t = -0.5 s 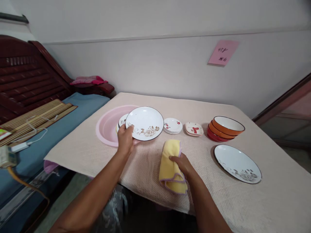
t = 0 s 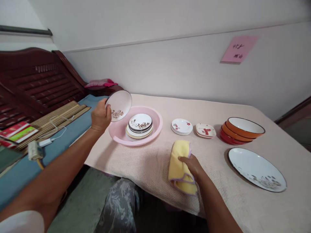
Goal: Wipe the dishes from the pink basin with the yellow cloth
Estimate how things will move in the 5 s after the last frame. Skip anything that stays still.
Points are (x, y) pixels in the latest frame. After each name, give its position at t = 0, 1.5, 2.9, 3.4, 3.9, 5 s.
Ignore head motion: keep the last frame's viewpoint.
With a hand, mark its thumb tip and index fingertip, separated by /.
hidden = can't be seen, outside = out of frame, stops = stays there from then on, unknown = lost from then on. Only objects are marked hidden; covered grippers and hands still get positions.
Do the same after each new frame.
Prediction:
yellow cloth with purple trim: (181, 166) (213, 153) hidden (180, 162) (188, 162) (173, 139)
white plate with brown flowers and dark rim: (119, 106) (179, 143) (181, 141) (179, 141) (177, 140) hidden
left hand: (110, 106)/(109, 99) (168, 141)/(168, 138) (174, 146)/(172, 140) unknown
right hand: (179, 158)/(179, 155) (220, 148)/(219, 144) unknown

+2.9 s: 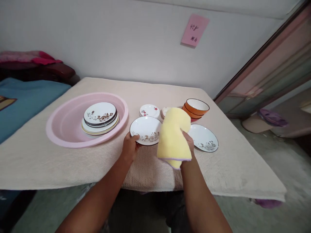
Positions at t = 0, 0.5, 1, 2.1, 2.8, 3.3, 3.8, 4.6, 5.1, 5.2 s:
yellow cloth with purple trim: hidden (146, 153) (153, 151) (137, 130) (162, 130) (147, 128) (139, 143) (142, 154) (173, 130) (164, 130)
white plate with brown flowers and dark rim: (146, 131) (144, 131) (142, 131) hidden (146, 134) (152, 134) (155, 133) (146, 132) (144, 133) (145, 135)

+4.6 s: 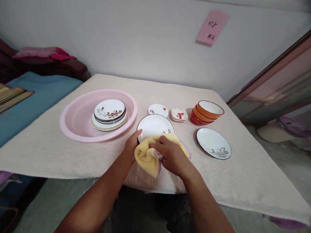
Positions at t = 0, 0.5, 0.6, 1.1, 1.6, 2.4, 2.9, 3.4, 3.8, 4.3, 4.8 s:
yellow cloth with purple trim: (151, 153) (184, 131) (176, 131) (155, 130) (173, 131) (173, 129) (175, 130) (169, 128) (166, 128) (159, 129) (147, 138)
white plate with brown flowers and dark rim: (155, 131) (153, 132) (155, 134) (163, 139) (158, 135) (160, 136) (163, 141) (163, 143) (162, 146) (161, 145) (161, 140)
left hand: (144, 129)/(154, 133) (143, 131)/(145, 127) (147, 134)/(148, 129) (155, 140)/(156, 132) (150, 142)/(152, 135) (153, 141)/(154, 134) (157, 143)/(157, 137) unknown
right hand: (164, 154)/(151, 149) (180, 134)/(181, 127) (171, 136)/(173, 126) (164, 136)/(163, 123) (179, 137)/(178, 130) (177, 135)/(178, 129) (180, 137)/(181, 130) (175, 138)/(175, 125) (167, 139)/(166, 126) (160, 142)/(158, 129) (150, 152)/(143, 140)

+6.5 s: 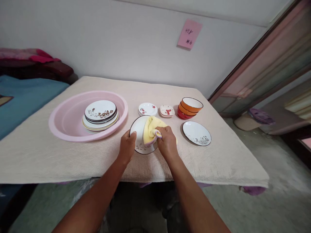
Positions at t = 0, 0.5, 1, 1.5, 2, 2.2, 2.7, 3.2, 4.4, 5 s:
yellow cloth with purple trim: (153, 130) (147, 127) (182, 120) (153, 130) (155, 143) (150, 149) (169, 126) (164, 130) (167, 126) (156, 143)
white plate with brown flowers and dark rim: (145, 136) (145, 139) (146, 132) (147, 139) (143, 132) (141, 129) (150, 128) (147, 135) (150, 131) (146, 124)
right hand: (159, 135)/(154, 130) (149, 134)/(144, 124) (182, 126)/(182, 115) (160, 135)/(156, 126) (156, 139)/(155, 130) (150, 139)/(147, 133) (164, 131)/(167, 125) (163, 136)/(165, 128) (162, 133)/(166, 128) (157, 134)/(156, 128)

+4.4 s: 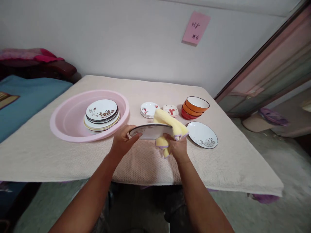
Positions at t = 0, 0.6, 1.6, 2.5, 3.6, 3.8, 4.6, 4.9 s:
yellow cloth with purple trim: (170, 127) (157, 145) (152, 149) (176, 133) (163, 132) (173, 135) (169, 134) (170, 130)
white plate with brown flowers and dark rim: (151, 132) (147, 125) (148, 123) (139, 122) (141, 125) (143, 124) (154, 142) (154, 139)
left hand: (139, 135)/(137, 131) (138, 133)/(139, 137) (139, 131)/(141, 136) (139, 131)/(141, 133) (140, 133)/(141, 139) (141, 134)/(142, 137) (140, 134)/(139, 127) (138, 130)/(144, 131)
right hand: (164, 134)/(168, 129) (158, 136)/(157, 129) (154, 136)/(153, 131) (173, 128)/(173, 126) (166, 134)/(165, 133) (171, 132)/(171, 128) (166, 132)/(160, 133) (166, 131)/(163, 130)

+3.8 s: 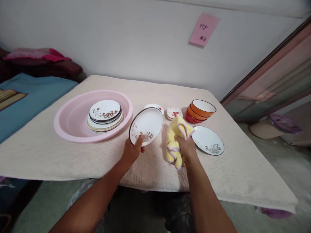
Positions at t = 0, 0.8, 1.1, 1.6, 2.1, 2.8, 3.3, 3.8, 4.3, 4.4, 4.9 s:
yellow cloth with purple trim: (177, 139) (173, 139) (174, 134) (163, 127) (151, 141) (153, 131) (165, 133) (177, 136) (152, 136) (148, 140) (175, 138)
white plate with brown flowers and dark rim: (146, 127) (157, 146) (157, 143) (151, 138) (143, 137) (146, 138) (142, 135) (144, 136) (143, 138) (140, 136) (144, 136)
left hand: (144, 137)/(145, 140) (143, 137)/(142, 129) (140, 133)/(147, 134) (145, 136)/(147, 133) (135, 133)/(138, 134) (138, 133)/(141, 132) (130, 129)/(133, 127) (133, 130)/(136, 128) (135, 133)/(138, 134) (132, 131)/(136, 132) (133, 131)/(137, 132)
right hand: (175, 136)/(175, 132) (170, 137)/(163, 136) (170, 136)/(166, 134) (166, 136)/(168, 126) (155, 143)/(153, 138) (158, 143)/(156, 131) unknown

